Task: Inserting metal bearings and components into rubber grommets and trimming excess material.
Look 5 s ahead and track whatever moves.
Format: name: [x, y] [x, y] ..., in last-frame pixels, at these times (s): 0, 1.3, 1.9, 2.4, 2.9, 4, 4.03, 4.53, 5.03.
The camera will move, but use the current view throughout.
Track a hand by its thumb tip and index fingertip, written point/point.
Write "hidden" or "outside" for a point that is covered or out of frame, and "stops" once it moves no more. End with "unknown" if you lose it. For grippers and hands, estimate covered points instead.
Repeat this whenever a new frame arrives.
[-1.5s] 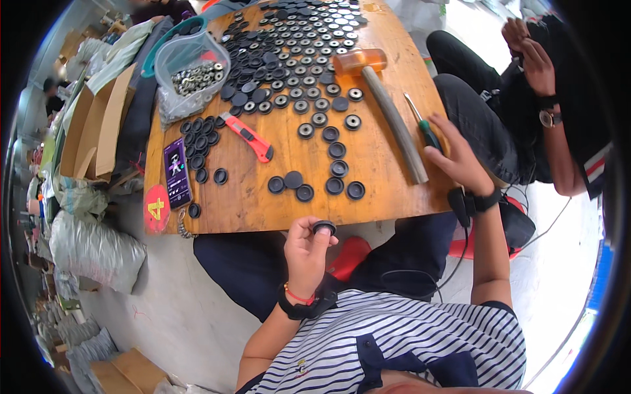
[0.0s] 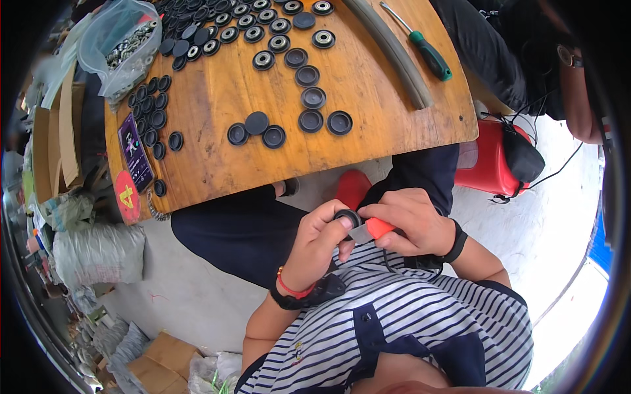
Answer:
red utility knife: [377, 229] [403, 134] [393, 119] [395, 121] [392, 127] [375, 193] [375, 193] [379, 213] [377, 176]
black rubber grommet: [346, 219] [366, 152] [363, 119] stops
black rubber grommet: [308, 75] [308, 75] [308, 75] [308, 75] [323, 75] [344, 189] [344, 188] [340, 206] [360, 230]
left hand: [345, 218]/[352, 228] [352, 187]/[345, 167] [271, 127]/[258, 113] [301, 87]/[282, 82] [325, 84]/[311, 70] [337, 190]/[342, 184] [338, 191]/[342, 184] [334, 200]/[344, 213] [359, 224]/[365, 237]
right hand: [373, 245]/[364, 213] [378, 148]/[376, 150] [379, 124]/[386, 97] [381, 128]/[384, 111] [380, 134]/[381, 117] [349, 207]/[348, 206] [348, 208]/[347, 206] [370, 230]/[364, 189] [370, 191]/[366, 164]

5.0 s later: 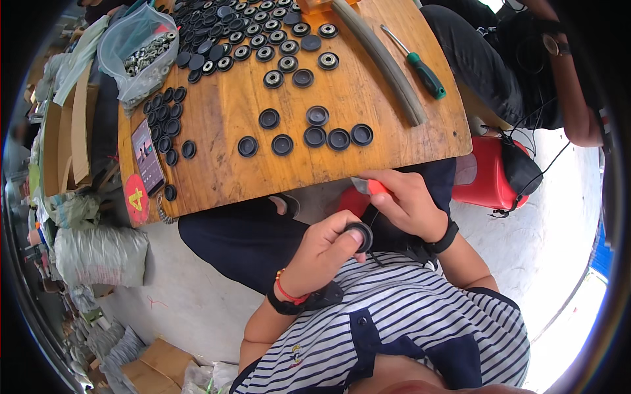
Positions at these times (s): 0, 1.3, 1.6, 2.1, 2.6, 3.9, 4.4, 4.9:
red utility knife: [374, 187] [389, 161] [386, 161] [388, 161] [385, 160] [381, 162] [385, 165] [372, 217]
black rubber grommet: [358, 236] [312, 160] [313, 138] [317, 131] stops
black rubber grommet: hidden hidden hidden hidden hidden [205, 104] [264, 165] [339, 209]
left hand: [357, 231]/[362, 243] [273, 159]/[263, 156] [318, 155]/[304, 153] [195, 130]/[169, 116] [257, 139]/[243, 111] [209, 109]/[201, 102] [268, 169]/[275, 155] [337, 211]/[345, 205]
right hand: [368, 202]/[366, 177] [393, 162]/[373, 169] [390, 160]/[371, 167] [391, 161]/[374, 168] [387, 160]/[371, 167] [382, 165]/[374, 174] [383, 170]/[374, 171] [360, 237]/[371, 211]

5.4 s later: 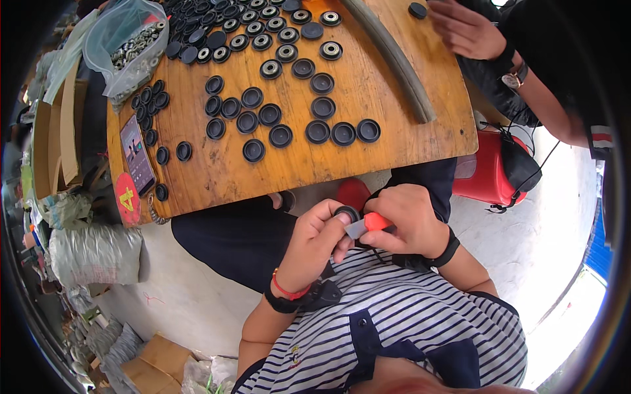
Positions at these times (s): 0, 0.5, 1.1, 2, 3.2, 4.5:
red utility knife: [373, 223] [375, 227] [384, 203] [381, 215] [416, 150] [357, 226]
black rubber grommet: [346, 216] [349, 220] [369, 248] [354, 226] [325, 137] [325, 137]
black rubber grommet: [251, 97] [251, 97] [251, 97] [251, 97] [251, 97] [331, 210]
left hand: [343, 213]/[349, 220] [348, 217]/[353, 222] [372, 247]/[374, 250] [356, 225]/[355, 228] [239, 120]/[226, 105] [327, 204]/[338, 220]
right hand: [359, 243]/[372, 213] [364, 247]/[374, 218] [373, 224]/[387, 202] [368, 237]/[373, 210] [395, 151]/[397, 144] [347, 243]/[347, 201]

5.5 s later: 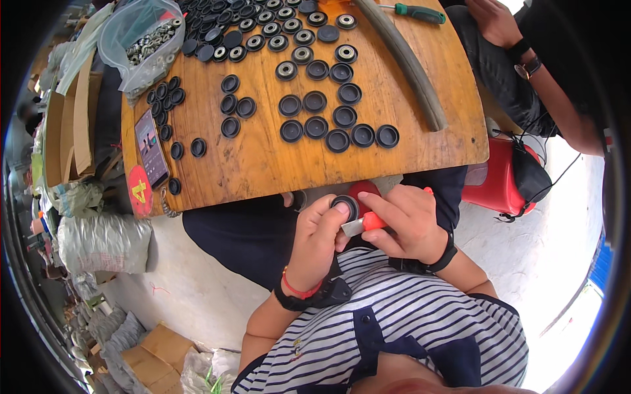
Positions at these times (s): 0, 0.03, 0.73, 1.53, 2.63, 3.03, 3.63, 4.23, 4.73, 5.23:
red utility knife: [371, 222] [370, 222] [377, 192] [368, 219] [369, 214] [387, 207] [396, 198] [388, 231] [383, 212] [368, 227]
black rubber grommet: [344, 208] [344, 208] [357, 224] [343, 204] [330, 203] [347, 209] [290, 150] stops
black rubber grommet: [246, 107] [246, 107] [246, 107] [246, 107] [246, 107] [246, 107] [244, 105] [355, 193] [342, 217] [343, 213]
left hand: [343, 203]/[348, 224] [343, 205]/[347, 226] [356, 217]/[361, 233] [342, 200]/[348, 216] [327, 200]/[329, 220] [352, 210]/[348, 223] [264, 122]/[255, 112] [338, 199]/[333, 166] [341, 217]/[343, 220] [339, 207]/[345, 221]
right hand: [362, 236]/[363, 199] [362, 233]/[364, 197] [368, 210]/[370, 177] [359, 236]/[358, 197] [361, 229]/[363, 195] [360, 223]/[367, 205] [373, 197]/[381, 200] [369, 226]/[365, 197] [366, 230]/[363, 194] [359, 242]/[361, 205]

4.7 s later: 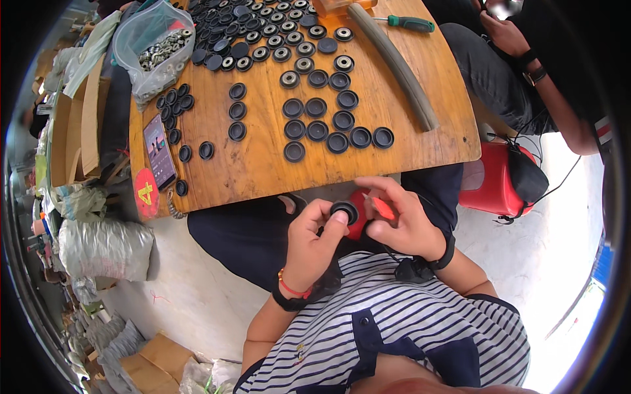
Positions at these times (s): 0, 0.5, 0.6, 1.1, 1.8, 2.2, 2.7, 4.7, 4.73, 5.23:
red utility knife: [382, 208] [369, 224] [369, 221] [379, 228] [381, 189] [380, 235] [390, 218] [388, 178] [387, 179] [377, 208]
black rubber grommet: [343, 214] [344, 208] [344, 207] [345, 218] [364, 248] [356, 229] [355, 237] [281, 132] stops
black rubber grommet: [237, 110] [237, 110] [237, 110] [237, 110] [237, 110] [237, 110] [237, 110] [244, 114] [248, 117] [346, 215]
left hand: [342, 214]/[344, 218] [340, 204]/[346, 218] [341, 205]/[347, 219] [344, 217]/[352, 229] [359, 242]/[362, 253] [354, 230]/[358, 242] [356, 238]/[355, 251] [249, 118]/[241, 106] [252, 121]/[245, 108] [347, 215]/[358, 220]
right hand: [366, 224]/[362, 192] [360, 238]/[361, 203] [360, 236]/[362, 201] [369, 239]/[367, 207] [369, 209]/[373, 190] [372, 253]/[368, 223] [380, 230]/[376, 214] [389, 182]/[376, 185] [388, 184]/[376, 186] [362, 218]/[365, 212]

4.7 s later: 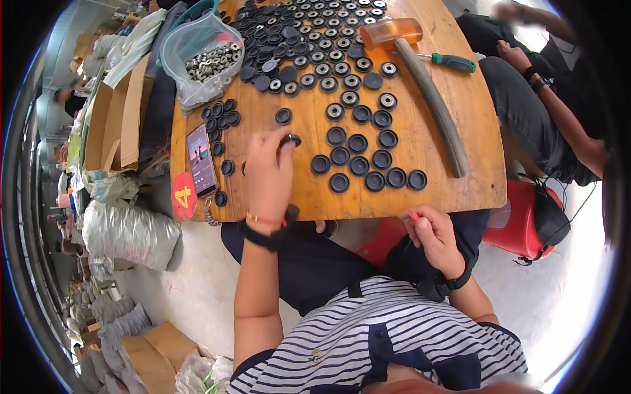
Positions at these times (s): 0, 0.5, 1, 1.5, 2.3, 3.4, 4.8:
red utility knife: [414, 216] [400, 243] [407, 266] [422, 241] [413, 261] [399, 271] [468, 118]
black rubber grommet: [290, 142] [372, 246] [382, 260] [388, 280] [382, 284] [376, 270] [305, 170]
left hand: [294, 146]/[288, 133] [372, 246]/[381, 252] [382, 261]/[386, 259] [390, 283]/[390, 280] [384, 290]/[385, 286] [379, 277]/[379, 272] [298, 186]/[284, 171]
right hand: [413, 222]/[403, 220] [385, 251]/[389, 246] [399, 280]/[398, 257] [412, 251]/[413, 238] [402, 275]/[406, 254] [392, 284]/[394, 264] [465, 133]/[471, 108]

